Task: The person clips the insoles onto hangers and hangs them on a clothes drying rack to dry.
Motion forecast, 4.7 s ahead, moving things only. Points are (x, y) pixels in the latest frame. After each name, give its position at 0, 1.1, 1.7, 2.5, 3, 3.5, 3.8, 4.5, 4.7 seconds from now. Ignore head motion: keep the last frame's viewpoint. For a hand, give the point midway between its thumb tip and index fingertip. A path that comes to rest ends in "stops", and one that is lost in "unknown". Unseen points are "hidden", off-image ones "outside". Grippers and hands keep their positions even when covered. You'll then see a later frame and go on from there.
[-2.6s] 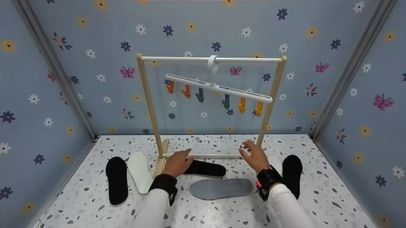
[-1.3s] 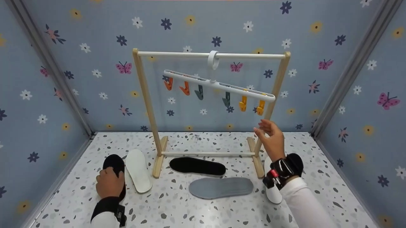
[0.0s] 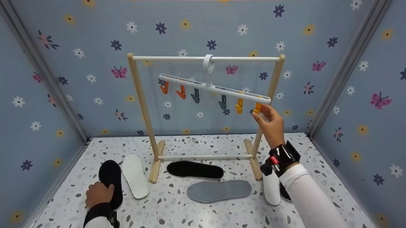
black insole: (112, 183) (111, 184) (113, 179) (117, 173) (124, 169) (126, 167) (129, 166) (140, 164) (144, 162)
left hand: (103, 183) (98, 181) (100, 175) (104, 170) (110, 166) (112, 164) (116, 162) (127, 160) (131, 159)

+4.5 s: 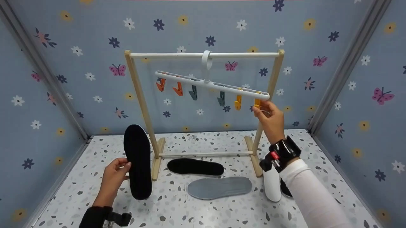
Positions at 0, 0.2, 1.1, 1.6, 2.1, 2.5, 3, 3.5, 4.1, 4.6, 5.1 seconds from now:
black insole: (139, 161) (143, 160) (160, 161) (171, 162) (178, 162) (182, 163) (191, 163) (199, 162) (210, 162) (216, 163) (223, 163)
left hand: (126, 158) (130, 156) (148, 158) (160, 158) (166, 158) (171, 158) (178, 159) (187, 158) (197, 158) (203, 158) (210, 157)

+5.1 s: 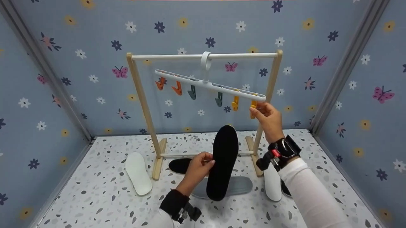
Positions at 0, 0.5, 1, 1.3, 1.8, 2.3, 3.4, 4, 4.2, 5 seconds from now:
black insole: (223, 162) (229, 163) (234, 163) (235, 163) (235, 160) (236, 158) (241, 155) (242, 155) (243, 155) (245, 152)
left hand: (210, 157) (216, 157) (220, 157) (222, 157) (222, 154) (223, 153) (228, 150) (229, 150) (230, 149) (231, 147)

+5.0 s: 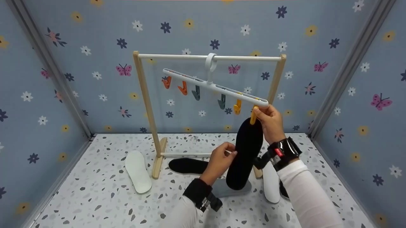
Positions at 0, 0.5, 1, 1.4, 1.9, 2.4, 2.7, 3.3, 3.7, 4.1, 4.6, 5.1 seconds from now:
black insole: (246, 153) (245, 153) (245, 149) (246, 142) (248, 143) (248, 141) (249, 140) (247, 138) (249, 137) (249, 135) (247, 130) (247, 130)
left hand: (232, 148) (232, 148) (229, 150) (227, 154) (223, 159) (219, 161) (217, 162) (211, 164) (208, 164) (205, 166) (198, 165) (187, 161)

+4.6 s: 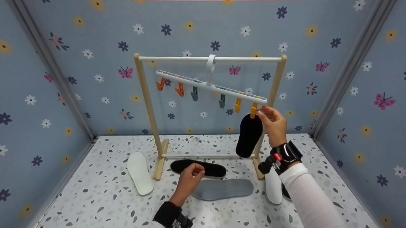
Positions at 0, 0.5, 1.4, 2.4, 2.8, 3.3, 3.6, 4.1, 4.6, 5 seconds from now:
left hand: (200, 167) (189, 163) (169, 161) (147, 163) (135, 166) (128, 170) (126, 171) (128, 174) stops
right hand: (255, 106) (257, 105) (249, 107) (246, 108) (247, 109) (247, 109) (247, 109) (245, 111) (244, 113) (242, 115)

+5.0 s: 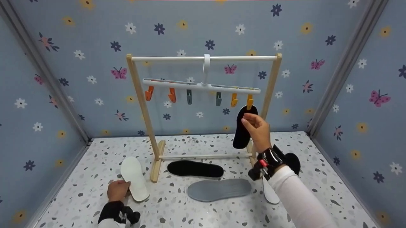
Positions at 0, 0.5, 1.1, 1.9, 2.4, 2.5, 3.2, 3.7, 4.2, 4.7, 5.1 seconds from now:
white insole: (134, 179) (134, 177) (141, 168) (154, 166) (160, 167) (160, 166) (168, 168) (173, 169) (178, 170) (183, 171) (185, 172)
left hand: (123, 179) (122, 176) (130, 168) (143, 166) (150, 167) (151, 167) (158, 168) (163, 169) (168, 169) (172, 170) (174, 171)
right hand: (238, 114) (238, 116) (237, 117) (237, 112) (237, 112) (236, 111) (237, 110) (237, 105) (235, 102) (233, 99) (232, 97)

